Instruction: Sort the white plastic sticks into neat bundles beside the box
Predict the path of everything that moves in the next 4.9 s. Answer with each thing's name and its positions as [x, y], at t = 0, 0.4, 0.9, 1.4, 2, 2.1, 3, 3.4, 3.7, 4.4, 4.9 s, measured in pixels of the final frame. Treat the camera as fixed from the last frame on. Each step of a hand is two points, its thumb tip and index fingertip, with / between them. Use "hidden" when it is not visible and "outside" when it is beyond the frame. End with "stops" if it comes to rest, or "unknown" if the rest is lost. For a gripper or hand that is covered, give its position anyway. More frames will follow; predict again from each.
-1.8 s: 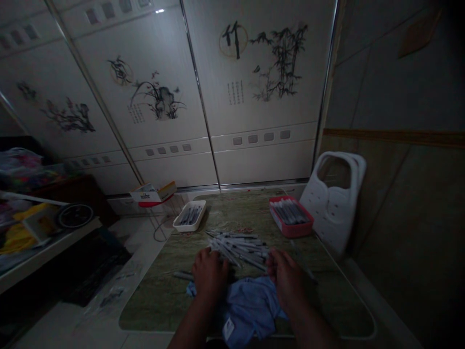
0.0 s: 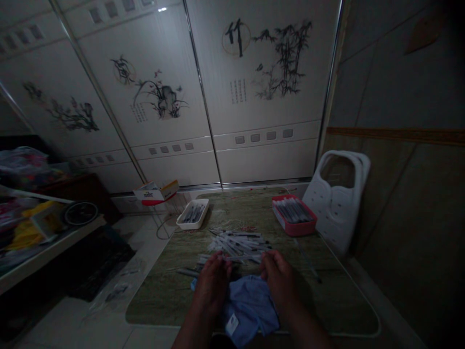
gray pen with dark tip: [248, 258] [245, 259] [243, 263] [237, 269] [235, 270] [236, 270] [308, 255] [305, 255] [303, 256] [305, 262] [305, 262]
clear plastic sleeve: [231, 258] [232, 259] [231, 262] [228, 267] [223, 269] [224, 269] [309, 250] [306, 251] [303, 251] [297, 255] [297, 255]
right hand: [265, 254]/[263, 262] [261, 257]/[260, 261] [260, 265]/[259, 266] [247, 280]/[240, 279] [244, 280]/[239, 281] [244, 280]/[239, 281] [317, 258]/[315, 256] [308, 262]/[311, 261] [305, 259]/[309, 261] [275, 267]/[276, 269] [274, 271]/[274, 271]

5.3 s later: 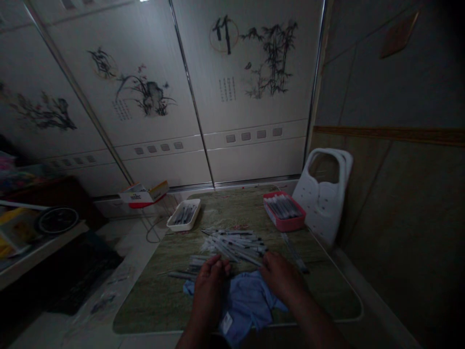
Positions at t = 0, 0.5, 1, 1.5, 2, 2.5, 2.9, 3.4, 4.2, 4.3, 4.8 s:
gray pen with dark tip: [251, 259] [239, 265] [229, 264] [227, 264] [227, 264] [223, 262] stops
left hand: [222, 262]/[219, 257] [226, 263]/[229, 260] [221, 262]/[222, 261] [220, 262]/[222, 260] [219, 262]/[220, 262] [214, 262]/[215, 261] [213, 262]/[212, 263] stops
right hand: [266, 267]/[266, 268] [254, 271]/[253, 273] [271, 266]/[271, 268] [266, 272]/[267, 272] [265, 271]/[264, 272] [268, 257]/[267, 253] [269, 259]/[270, 256] [254, 259]/[254, 260] [242, 262]/[243, 262] [246, 257]/[247, 258] [266, 258]/[263, 260]

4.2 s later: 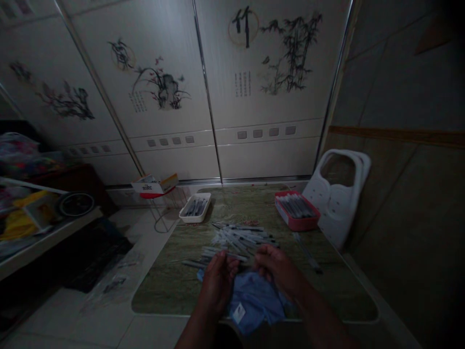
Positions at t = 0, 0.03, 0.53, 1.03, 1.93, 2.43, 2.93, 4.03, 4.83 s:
right hand: [259, 255]/[259, 256] [263, 251]/[263, 252] [280, 255]/[276, 256] [278, 255]/[278, 258] [264, 260]/[262, 254] [257, 264]/[259, 263] [256, 264]/[257, 263] [254, 259]/[256, 270] [247, 263]/[248, 267]

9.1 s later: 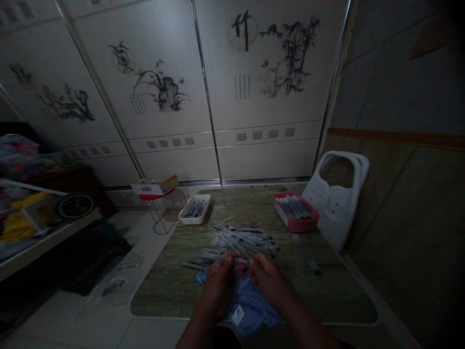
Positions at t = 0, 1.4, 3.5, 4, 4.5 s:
gray pen with dark tip: [240, 260] [241, 259] [258, 248] stops
left hand: [233, 257]/[236, 257] [232, 258]/[234, 256] [213, 237]/[211, 236] unknown

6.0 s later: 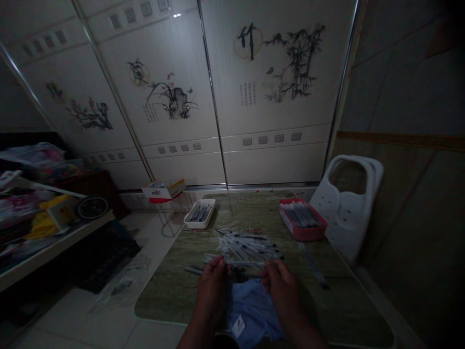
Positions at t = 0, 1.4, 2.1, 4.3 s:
gray pen with dark tip: [248, 264] [237, 273] [232, 273] [318, 244]
clear plastic sleeve: [237, 264] [234, 270] [229, 269] [311, 243]
right hand: [267, 261]/[264, 271] [243, 283]/[240, 284] [240, 283]/[234, 282] [322, 246]/[318, 240]

